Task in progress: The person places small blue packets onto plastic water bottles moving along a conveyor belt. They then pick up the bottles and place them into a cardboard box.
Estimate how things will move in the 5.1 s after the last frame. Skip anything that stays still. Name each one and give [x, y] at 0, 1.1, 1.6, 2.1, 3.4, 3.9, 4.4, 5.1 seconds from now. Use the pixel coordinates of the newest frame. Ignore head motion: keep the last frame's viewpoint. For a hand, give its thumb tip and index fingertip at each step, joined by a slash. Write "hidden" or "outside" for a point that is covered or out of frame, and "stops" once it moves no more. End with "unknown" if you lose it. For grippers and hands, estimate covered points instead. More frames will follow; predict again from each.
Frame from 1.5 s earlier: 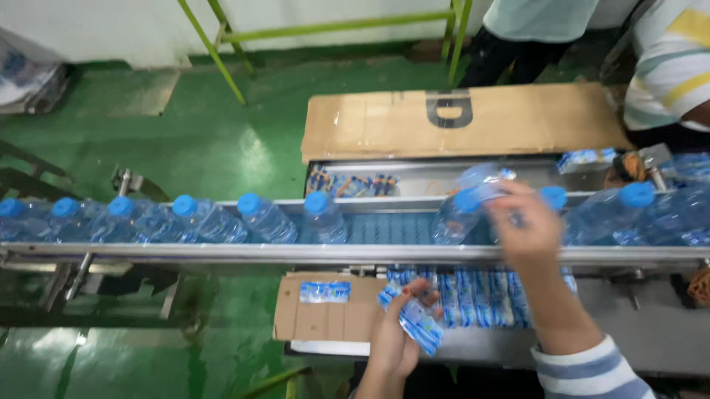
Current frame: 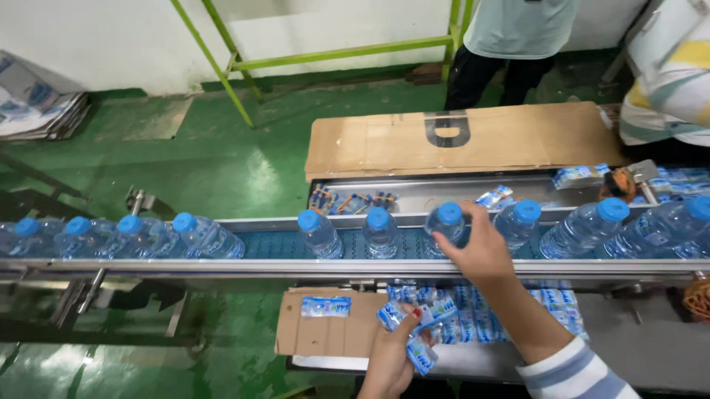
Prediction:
bunch of blue label sleeves: [415, 329] [415, 333] [403, 328] [445, 348] hidden hidden [444, 345] [432, 346]
blue label sleeve: hidden hidden hidden [494, 311] hidden hidden [480, 358] [506, 203]
left hand: [420, 316]/[412, 321] [414, 309]/[430, 304] [408, 312]/[413, 310] [451, 321]/[445, 317] unknown
right hand: [439, 243]/[462, 215] [534, 229]/[529, 236] [432, 296]/[456, 251] [524, 310]/[518, 311] unknown

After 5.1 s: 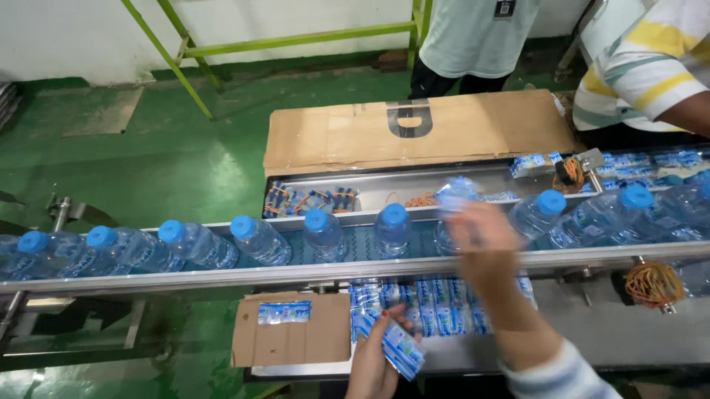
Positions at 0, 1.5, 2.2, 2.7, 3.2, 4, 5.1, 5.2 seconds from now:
bunch of blue label sleeves: [393, 342] [383, 352] [359, 339] [398, 351] [405, 339] [417, 345] [405, 328] [407, 325]
blue label sleeve: hidden hidden hidden [491, 194] [426, 224] hidden hidden hidden
left hand: [387, 317]/[406, 313] [379, 327]/[384, 329] [369, 325]/[372, 326] [391, 326]/[401, 322] [393, 309]/[406, 310] [413, 312]/[416, 318] [435, 327]/[427, 304] [438, 325]/[430, 305]
right hand: [458, 225]/[451, 225] [424, 220]/[419, 215] [385, 342]/[386, 338] [499, 212]/[506, 222] [417, 242]/[448, 191] [552, 256]/[543, 261] [443, 335]/[447, 336] [445, 337]/[449, 341]

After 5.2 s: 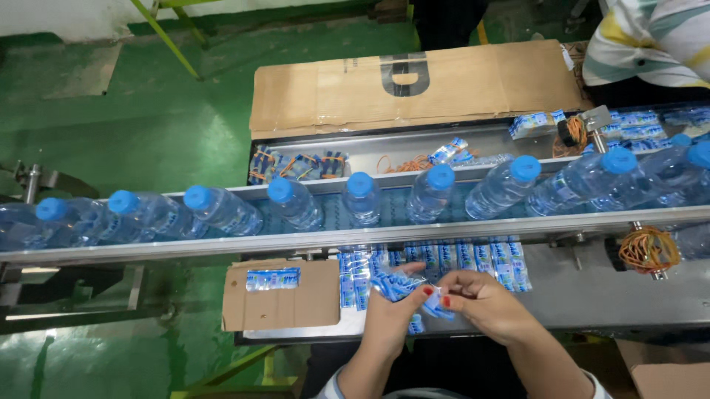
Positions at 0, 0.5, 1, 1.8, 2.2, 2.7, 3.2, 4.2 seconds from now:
bunch of blue label sleeves: [399, 292] [405, 298] [389, 298] [412, 299] [408, 301] [379, 293] [406, 294] [416, 294]
blue label sleeve: [437, 303] [463, 188] hidden hidden hidden hidden hidden hidden
left hand: [431, 292]/[424, 271] [395, 271]/[411, 271] [395, 280]/[386, 266] [405, 274]/[418, 269] [405, 278]/[416, 275] [386, 276]/[381, 267] [399, 271]/[411, 265] [410, 271]/[423, 268]
right hand: [438, 303]/[442, 306] [448, 206]/[482, 180] [419, 246]/[443, 218] [451, 205]/[499, 166] [414, 214]/[448, 162] [400, 300]/[402, 293] [477, 186]/[500, 197] outside/[708, 184]

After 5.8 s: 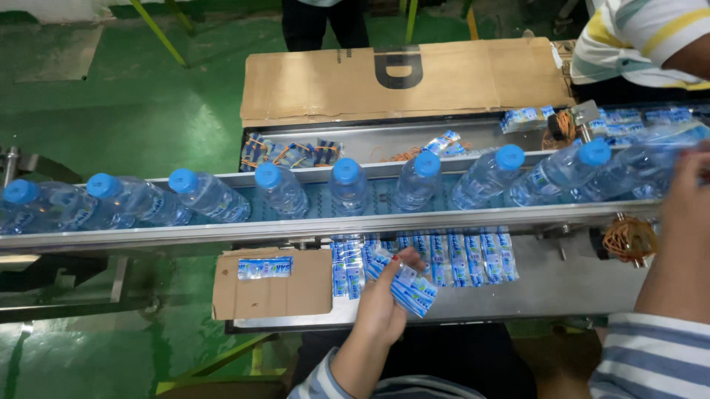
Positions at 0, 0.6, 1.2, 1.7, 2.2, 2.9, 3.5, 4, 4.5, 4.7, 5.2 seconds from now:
bunch of blue label sleeves: [403, 283] [415, 293] [392, 281] [390, 281] [379, 286] [363, 276] [386, 277] [388, 279] [370, 275] [375, 273] [383, 279]
blue label sleeve: [671, 144] [484, 263] [446, 297] [492, 150] [425, 157] hidden hidden hidden hidden hidden hidden
blue label sleeve: hidden hidden hidden hidden hidden hidden [410, 276] [504, 164] hidden hidden hidden
left hand: [400, 265]/[412, 257] [417, 272]/[420, 272] [413, 268]/[401, 278] [412, 268]/[399, 277] [401, 272]/[391, 284] [377, 264]/[372, 256] [398, 263]/[395, 254] [386, 263]/[401, 257] [378, 258]/[367, 245] [382, 259]/[374, 250] [383, 263]/[391, 261]
right hand: [701, 145]/[697, 138] [505, 267]/[510, 261] [471, 298]/[463, 298] [492, 164]/[500, 161] [413, 183]/[432, 149] [388, 292]/[388, 274] [418, 281]/[417, 275] [520, 169]/[515, 183] [397, 231]/[430, 185] [402, 272]/[400, 268] [661, 177]/[660, 170]

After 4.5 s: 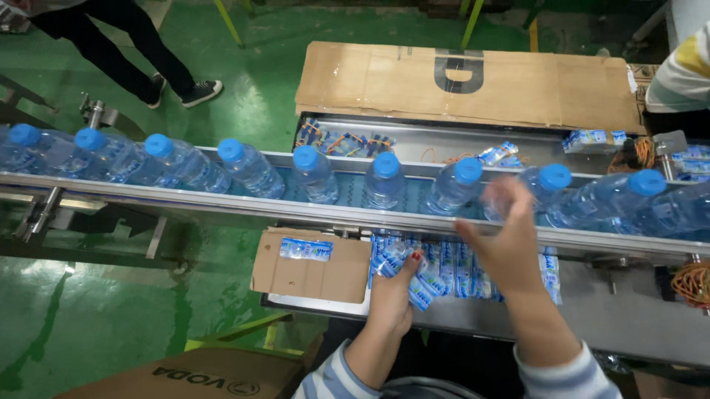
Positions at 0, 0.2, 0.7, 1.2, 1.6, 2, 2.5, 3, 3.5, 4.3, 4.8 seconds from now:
bunch of blue label sleeves: [408, 275] [413, 274] [419, 281] [388, 283] [392, 289] [383, 311] [385, 312] [387, 313] [372, 384] [377, 326] [419, 294]
blue label sleeve: hidden hidden outside [709, 215] [686, 209] hidden hidden hidden hidden hidden hidden
left hand: [420, 260]/[409, 245] [423, 261]/[415, 251] [422, 266]/[429, 264] [390, 269]/[395, 264] [391, 276]/[398, 274] [387, 298]/[383, 301] unknown
right hand: [450, 235]/[488, 195] [442, 277]/[440, 273] outside unknown

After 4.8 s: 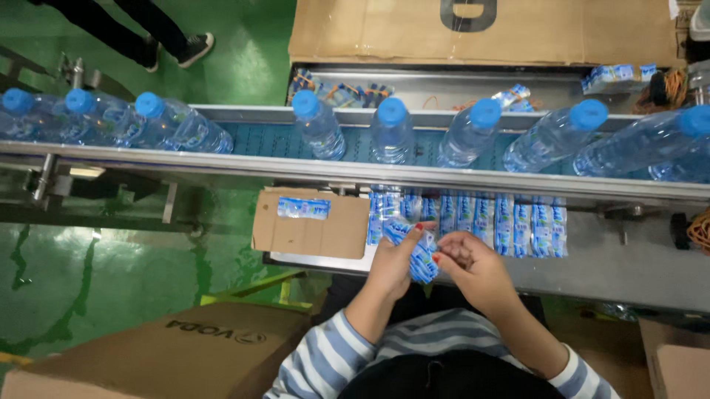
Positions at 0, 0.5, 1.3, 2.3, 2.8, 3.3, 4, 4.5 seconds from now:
bunch of blue label sleeves: [413, 249] [383, 230] [343, 228] [346, 230] [331, 233] [295, 219] [286, 218] [262, 217]
blue label sleeve: hidden [409, 235] [323, 131] hidden hidden hidden hidden hidden
blue label sleeve: hidden hidden hidden hidden [335, 210] [260, 92] [189, 95] [150, 90]
left hand: [421, 232]/[429, 230] [401, 218]/[396, 202] [331, 207]/[347, 200] [346, 209]/[346, 207] [328, 204]/[331, 208] [278, 206]/[289, 189] [268, 208]/[277, 194] [232, 212]/[234, 201]
right hand: [443, 263]/[445, 247] [417, 235]/[415, 233] [315, 151]/[321, 81] [420, 80]/[427, 73] [346, 214]/[346, 221] [271, 120]/[290, 121] [197, 86]/[217, 98] [172, 93]/[182, 98]

